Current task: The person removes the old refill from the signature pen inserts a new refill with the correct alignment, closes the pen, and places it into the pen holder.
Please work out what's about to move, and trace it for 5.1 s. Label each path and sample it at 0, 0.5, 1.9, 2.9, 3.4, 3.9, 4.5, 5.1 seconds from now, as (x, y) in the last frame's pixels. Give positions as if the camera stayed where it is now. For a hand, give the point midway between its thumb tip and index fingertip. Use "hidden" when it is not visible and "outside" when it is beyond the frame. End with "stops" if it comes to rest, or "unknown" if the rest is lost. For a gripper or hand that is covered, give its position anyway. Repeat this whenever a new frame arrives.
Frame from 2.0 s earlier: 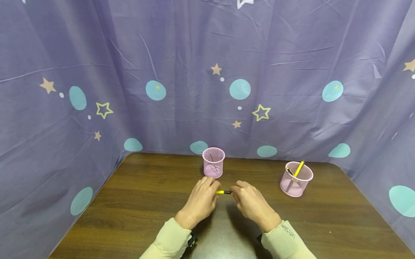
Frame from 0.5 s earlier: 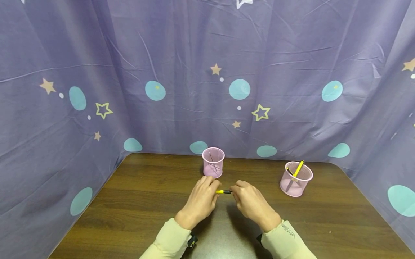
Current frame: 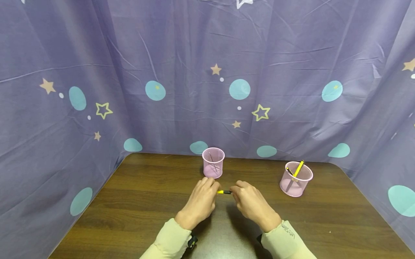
yellow pen barrel: (220, 192) (221, 192) (221, 192) (220, 191) (217, 189) (216, 189) (214, 188) (211, 187)
left hand: (211, 192) (210, 194) (213, 193) (210, 192) (208, 190) (207, 190) (206, 189) (203, 188)

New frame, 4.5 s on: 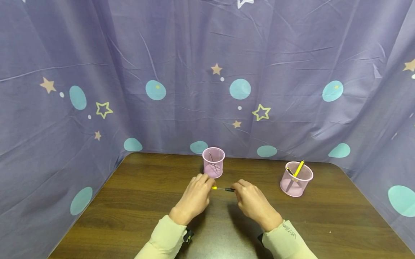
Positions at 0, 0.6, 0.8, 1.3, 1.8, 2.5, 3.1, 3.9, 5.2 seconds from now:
yellow pen barrel: (214, 188) (212, 187) (211, 187) (209, 186) (207, 186) (205, 185) (207, 190) (212, 199) (209, 204)
left hand: (206, 189) (203, 188) (203, 188) (200, 187) (199, 186) (197, 185) (199, 191) (202, 199) (200, 205)

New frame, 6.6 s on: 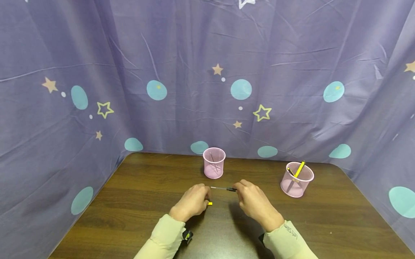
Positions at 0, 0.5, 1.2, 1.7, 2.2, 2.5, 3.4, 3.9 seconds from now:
left hand: (202, 201) (203, 197) (208, 189) (211, 188) (214, 190) (214, 191) (213, 194) (213, 195)
right hand: (230, 190) (230, 190) (230, 191) (230, 192) (229, 192) (229, 193) (228, 195) (228, 198)

